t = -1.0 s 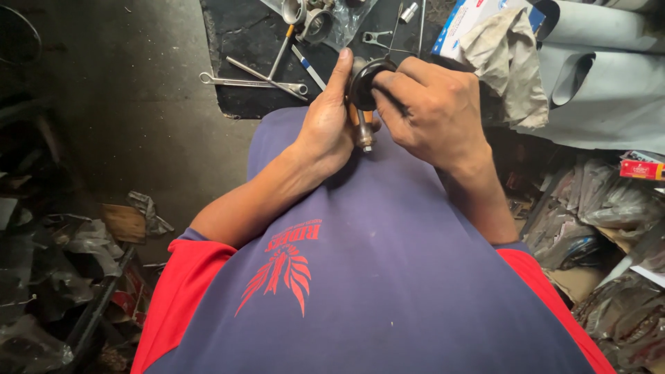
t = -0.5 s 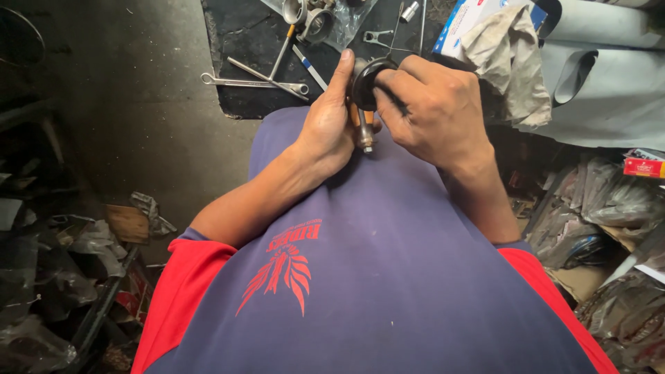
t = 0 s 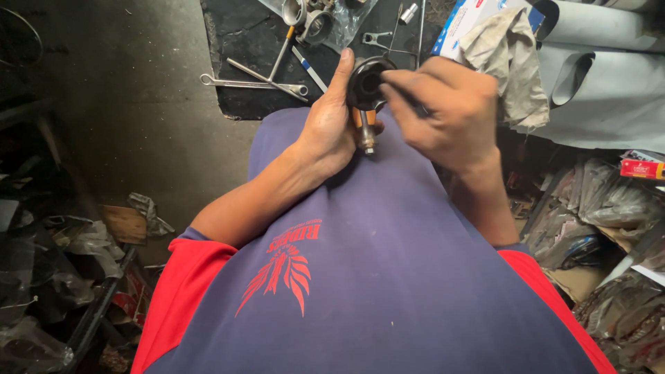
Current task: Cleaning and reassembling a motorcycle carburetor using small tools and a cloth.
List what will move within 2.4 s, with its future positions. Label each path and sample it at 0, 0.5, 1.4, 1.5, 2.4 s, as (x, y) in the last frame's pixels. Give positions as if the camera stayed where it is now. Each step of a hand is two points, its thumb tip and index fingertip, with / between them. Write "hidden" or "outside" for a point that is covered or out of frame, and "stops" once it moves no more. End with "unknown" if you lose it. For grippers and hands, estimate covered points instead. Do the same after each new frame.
small orange plastic retainer: hidden (446, 68) (447, 102) (443, 103) (380, 94)
right hand: (386, 92)/(390, 80) (464, 81)/(460, 46) (452, 112)/(467, 79) (447, 114)/(463, 84) (373, 99)/(389, 86)

